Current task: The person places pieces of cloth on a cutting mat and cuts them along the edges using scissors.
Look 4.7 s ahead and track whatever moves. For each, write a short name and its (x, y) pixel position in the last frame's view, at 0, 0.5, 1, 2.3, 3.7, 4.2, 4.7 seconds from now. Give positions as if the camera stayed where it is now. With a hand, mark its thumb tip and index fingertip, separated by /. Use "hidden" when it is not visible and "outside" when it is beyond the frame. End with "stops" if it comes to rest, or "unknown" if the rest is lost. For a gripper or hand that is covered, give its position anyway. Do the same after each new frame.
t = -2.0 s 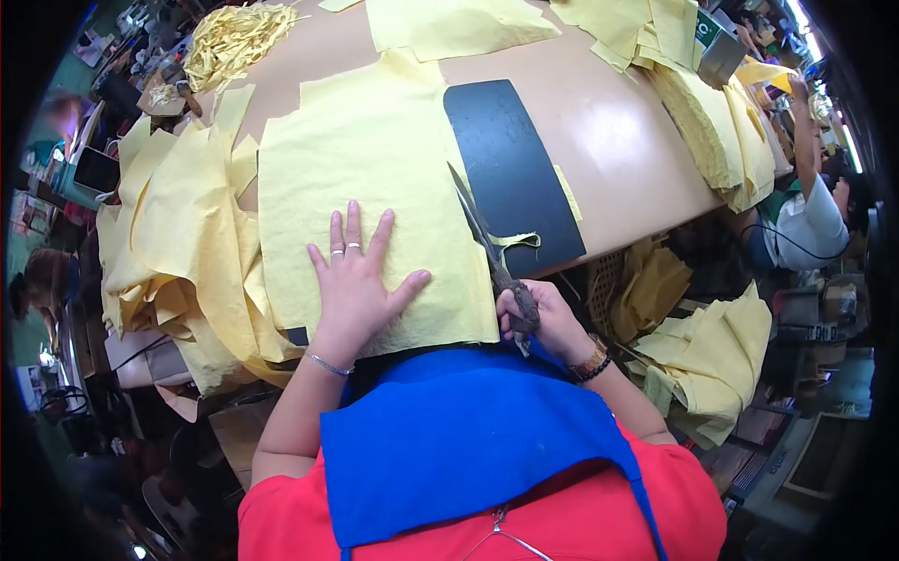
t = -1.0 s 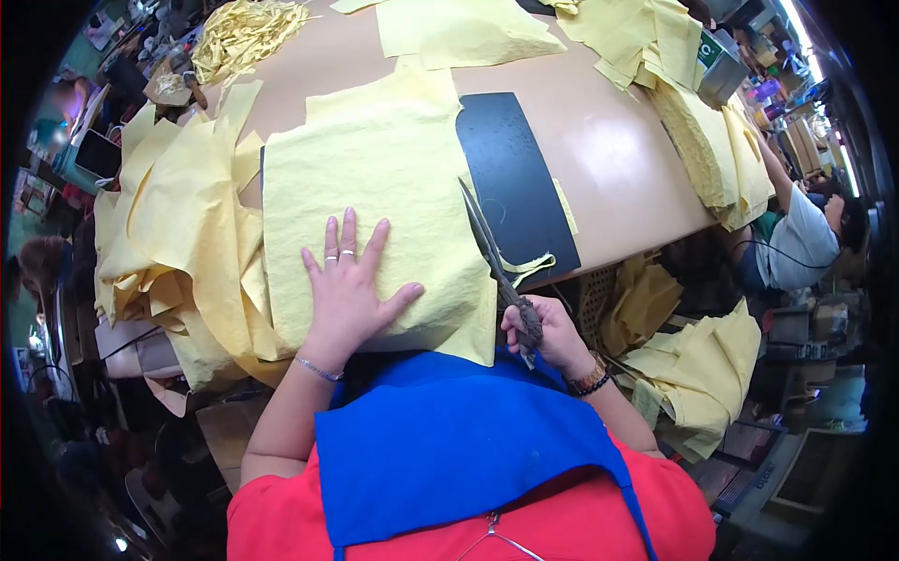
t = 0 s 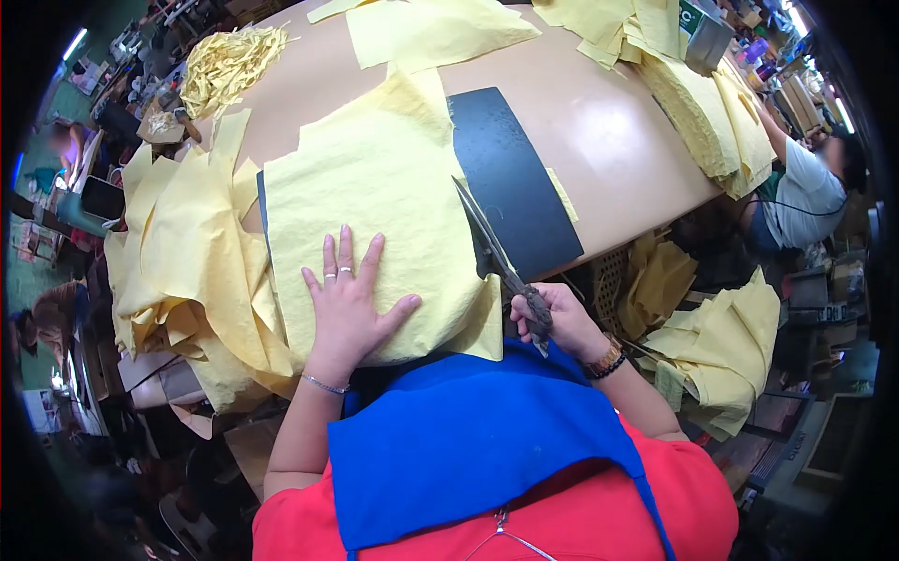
yellow cloth piece with curved cutout: (375, 224) (379, 222) (383, 220) (391, 229) hidden hidden (407, 238)

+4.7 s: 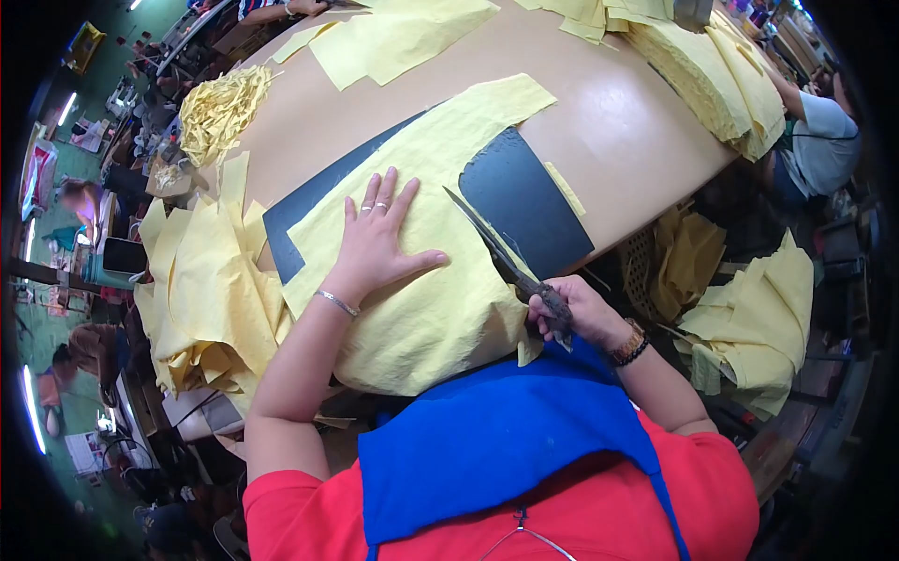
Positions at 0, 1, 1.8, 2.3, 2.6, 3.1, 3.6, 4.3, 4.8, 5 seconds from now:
yellow cloth piece with curved cutout: (410, 259) (425, 258) (437, 264) (444, 272) (448, 276) (441, 272) (445, 269) (455, 277) (463, 278) (464, 280)
left hand: (445, 261)/(413, 181) (444, 234)/(445, 155) (458, 240)/(427, 166) unknown
right hand: (529, 301)/(533, 317) (530, 299)/(535, 318) (534, 297)/(539, 318) (535, 294)/(540, 314) (538, 290)/(540, 311) stops

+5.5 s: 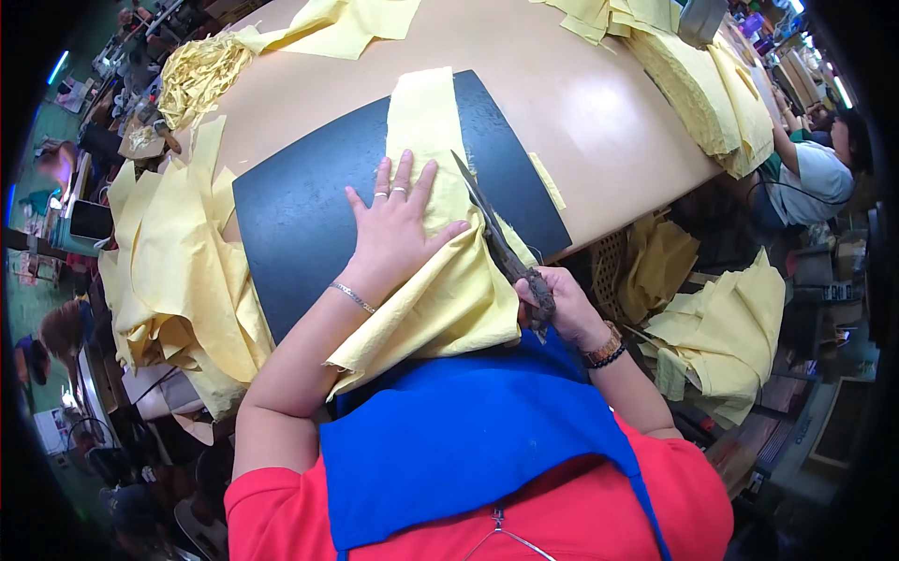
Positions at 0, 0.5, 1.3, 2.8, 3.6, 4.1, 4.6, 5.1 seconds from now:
large metal scissors with wrapped handles: (504, 252) (506, 252) (508, 252) (513, 252) (532, 241) (561, 257) (566, 257) (566, 246)
yellow cloth piece with curved cutout: (440, 269) (440, 269) hidden (444, 251) (437, 272) (399, 303) stops
right hand: (516, 280)/(520, 301) (514, 280)/(520, 301) (514, 278)/(513, 297) (518, 279)/(513, 298) (567, 269)/(542, 298) (588, 285)/(586, 304) (591, 290)/(594, 301) (588, 277)/(590, 286)

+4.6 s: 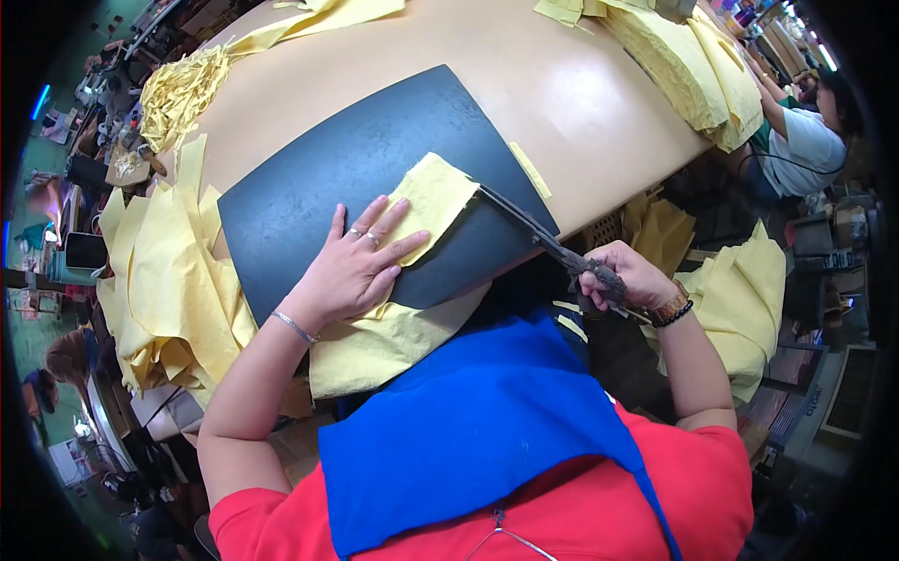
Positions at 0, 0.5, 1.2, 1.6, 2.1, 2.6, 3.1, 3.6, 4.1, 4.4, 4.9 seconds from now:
large metal scissors with wrapped handles: (553, 247) (553, 236) (550, 232) (548, 232) (544, 228) (545, 227) (556, 197) (608, 117) stops
yellow cloth piece with curved cutout: (388, 310) (389, 313) (390, 316) (393, 318) (397, 321) (402, 322) (400, 321) (395, 236) (387, 221) (365, 223) (339, 202)
right hand: (581, 279)/(585, 289) (577, 266)/(580, 275) (575, 261)/(576, 268) (576, 261)/(575, 267) (570, 257)/(571, 265) (567, 252)/(569, 262) (585, 214)/(586, 231) (599, 134)/(591, 138) stops

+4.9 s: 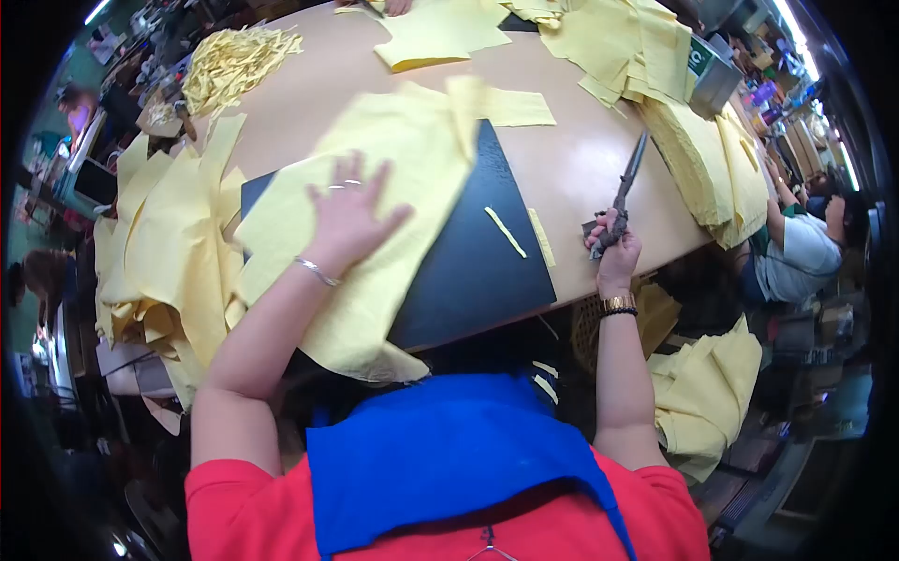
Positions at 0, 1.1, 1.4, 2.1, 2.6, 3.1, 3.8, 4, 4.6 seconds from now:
large metal scissors with wrapped handles: (620, 202) (623, 200) (623, 198) (622, 201) (622, 199) (622, 202) (539, 334) (529, 340) (516, 331)
yellow cloth piece with curved cutout: (362, 224) (325, 139) (332, 149) (309, 131) (308, 144) (304, 124) (323, 131) stops
left hand: (406, 213)/(384, 166) (483, 176)/(495, 157) (472, 128)/(475, 155) (402, 209)/(414, 163) (454, 155)/(460, 158) (375, 179)/(370, 134) (439, 281)/(447, 269) (449, 273)/(455, 241) (432, 250)/(423, 206)
right hand: (609, 216)/(602, 216) (614, 212)/(603, 216) (612, 212)/(601, 215) (611, 213)/(602, 212) (612, 210)/(601, 216) (614, 209)/(602, 214) (570, 365)/(545, 381) (577, 372)/(536, 394) (564, 357)/(528, 383)

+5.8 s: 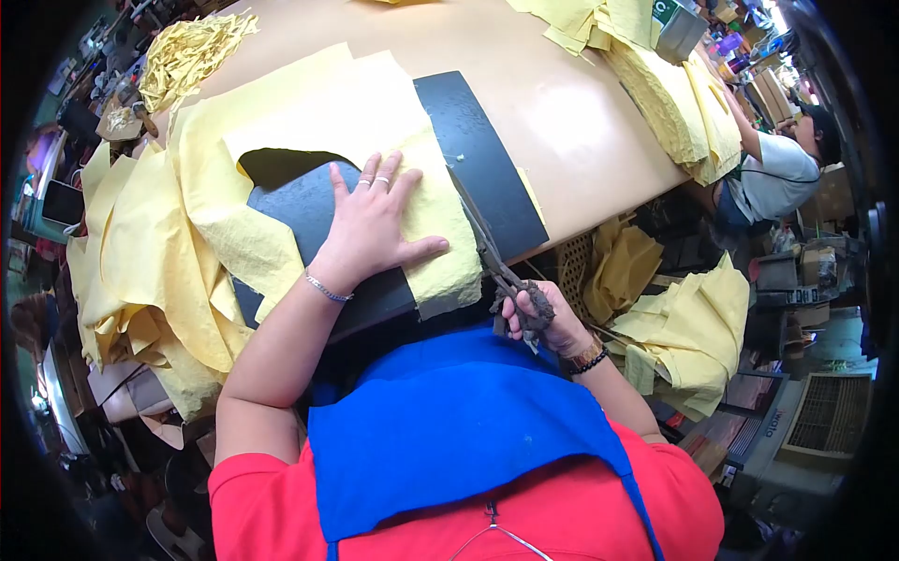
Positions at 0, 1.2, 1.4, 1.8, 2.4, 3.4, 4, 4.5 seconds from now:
large metal scissors with wrapped handles: (496, 266) (498, 257) (499, 263) (497, 256) (497, 254) (501, 244) (504, 243) (511, 238)
yellow cloth piece with curved cutout: (306, 115) (330, 119) (323, 117) (328, 118) (336, 119) (345, 129) (345, 140) (351, 143)
left hand: (442, 243)/(409, 173) (443, 228)/(413, 164) (433, 208)/(406, 151) unknown
right hand: (518, 292)/(508, 312) (506, 281)/(502, 301) (508, 287)/(503, 308) (506, 279)/(501, 303) (505, 280)/(499, 302) (510, 265)/(500, 290) (511, 266)/(500, 288) (517, 256)/(504, 282)

